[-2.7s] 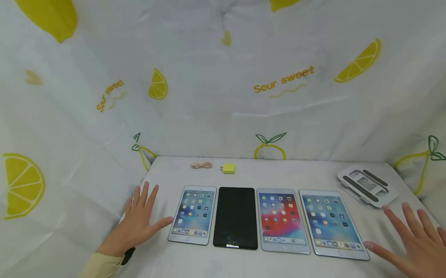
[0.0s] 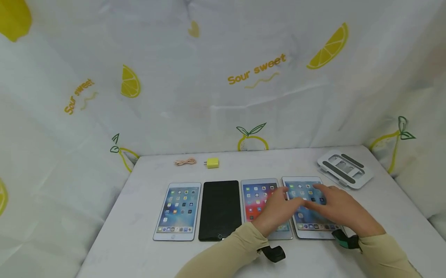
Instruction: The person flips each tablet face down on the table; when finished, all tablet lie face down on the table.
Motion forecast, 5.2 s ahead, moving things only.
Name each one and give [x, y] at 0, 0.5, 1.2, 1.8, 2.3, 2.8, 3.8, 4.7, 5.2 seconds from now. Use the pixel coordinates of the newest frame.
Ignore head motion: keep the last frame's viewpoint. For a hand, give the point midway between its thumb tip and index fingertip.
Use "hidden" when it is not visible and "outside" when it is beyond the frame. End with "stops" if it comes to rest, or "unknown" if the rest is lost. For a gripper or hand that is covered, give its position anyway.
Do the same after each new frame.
large gold tablet with blue screen: [309, 206] [308, 205] [306, 203] [303, 203] [301, 204] [299, 202] [299, 201] [302, 202] [304, 200]
left hand: [303, 194] [302, 193] [298, 188] [297, 186] [294, 183] [291, 183] [301, 186] [306, 189] [307, 189]
right hand: [316, 195] [315, 195] [310, 195] [306, 194] [303, 193] [300, 192] [302, 188] [308, 186] [312, 184]

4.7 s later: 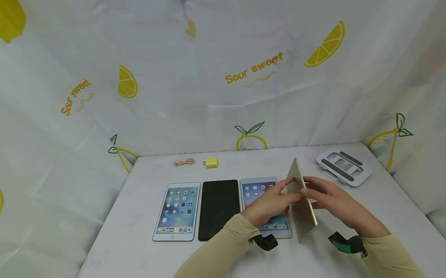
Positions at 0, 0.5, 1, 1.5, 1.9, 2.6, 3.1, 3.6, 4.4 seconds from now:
large gold tablet with blue screen: [301, 200] [303, 199] [308, 198] [311, 199] [313, 199] [315, 203] stops
left hand: [305, 187] [305, 187] [306, 190] [306, 190] [307, 191] [308, 194] [308, 196] [308, 197] [259, 205]
right hand: [307, 184] [311, 182] [320, 184] [328, 186] [332, 186] [336, 192] [335, 195] [335, 194] [282, 188]

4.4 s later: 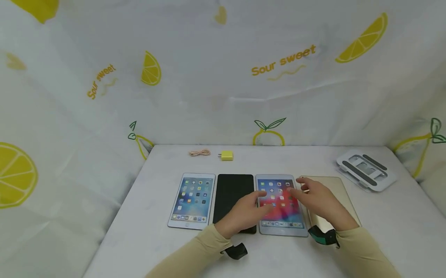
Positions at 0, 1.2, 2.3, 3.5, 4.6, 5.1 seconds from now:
gold tablet with red screen: [279, 203] [280, 204] [276, 200] [273, 200] [267, 198] [265, 198]
left hand: [276, 202] [271, 194] [265, 186] [265, 181] stops
right hand: [300, 187] [289, 195] [285, 194] [277, 194] [269, 191] [267, 190]

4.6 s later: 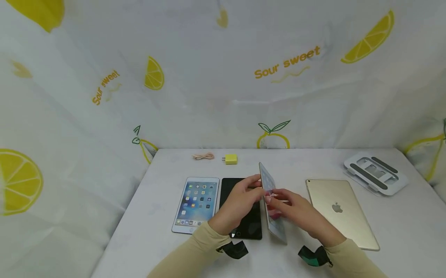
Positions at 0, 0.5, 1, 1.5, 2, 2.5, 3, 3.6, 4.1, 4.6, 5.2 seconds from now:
gold tablet with red screen: [272, 202] [270, 202] [271, 201] [275, 200] [276, 201] [278, 202] [287, 204] stops
left hand: [269, 183] [269, 183] [272, 184] [276, 186] [278, 189] [280, 192] [281, 198] stops
right hand: [274, 195] [272, 194] [275, 191] [278, 190] [281, 188] [287, 188] [306, 195] [317, 202] [311, 202] [305, 201] [306, 204]

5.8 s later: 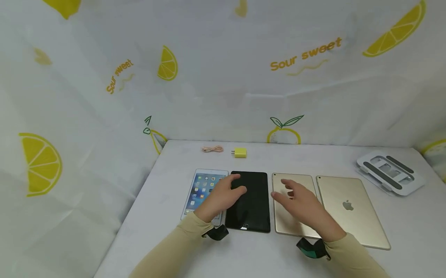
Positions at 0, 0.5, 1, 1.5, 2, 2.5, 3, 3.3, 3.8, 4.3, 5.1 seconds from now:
black tablet with gray back: [248, 200] [248, 200] [248, 201] [247, 198] [246, 196] [246, 195] [245, 196] [241, 195] [237, 193] [235, 192] [234, 191]
left hand: [250, 182] [247, 190] [245, 187] [242, 182] [240, 180] [236, 179] [238, 184] [236, 178] [233, 175] [233, 171] [233, 169]
right hand: [283, 188] [261, 193] [261, 193] [259, 193] [257, 195] [256, 196] [253, 195] [248, 194] [240, 188] [238, 186] [236, 187]

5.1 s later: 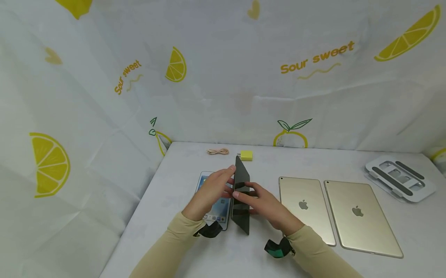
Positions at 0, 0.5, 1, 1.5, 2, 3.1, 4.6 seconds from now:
black tablet with gray back: [241, 195] [241, 194] [240, 194] [240, 194] [241, 194] [246, 196] [256, 202]
left hand: [241, 172] [242, 173] [242, 171] [243, 171] [245, 171] [243, 181] [248, 183]
right hand: [244, 190] [244, 189] [243, 187] [245, 186] [246, 185] [258, 185] [280, 196]

